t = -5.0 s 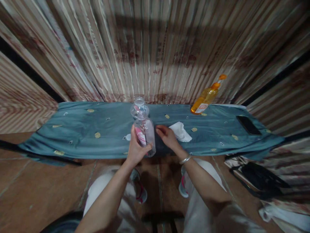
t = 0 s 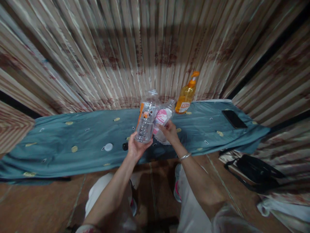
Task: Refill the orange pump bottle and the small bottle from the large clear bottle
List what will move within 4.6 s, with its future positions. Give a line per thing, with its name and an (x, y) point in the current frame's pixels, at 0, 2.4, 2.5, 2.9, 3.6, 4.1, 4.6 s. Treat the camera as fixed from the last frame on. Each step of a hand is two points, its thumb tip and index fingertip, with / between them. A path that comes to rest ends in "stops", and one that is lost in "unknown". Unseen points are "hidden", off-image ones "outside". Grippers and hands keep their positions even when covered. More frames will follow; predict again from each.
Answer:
small clear bottle with pink label: (163, 117) (158, 121) (158, 121) (158, 121) (159, 121) (161, 121) (162, 120)
right hand: (153, 123)/(158, 120) (160, 131)/(162, 122) (160, 131)/(162, 122) (160, 131)/(162, 122) (160, 131)/(163, 122) stops

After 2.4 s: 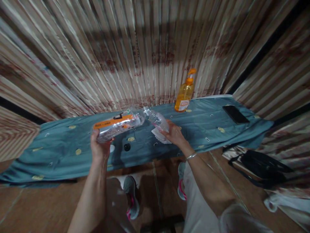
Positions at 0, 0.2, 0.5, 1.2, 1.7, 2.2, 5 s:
left hand: (97, 128)/(101, 126) (97, 128)/(100, 126) (96, 128)/(100, 125) (97, 127)/(99, 124) (99, 125)/(100, 121) (100, 124)/(98, 118) (102, 127)/(98, 119)

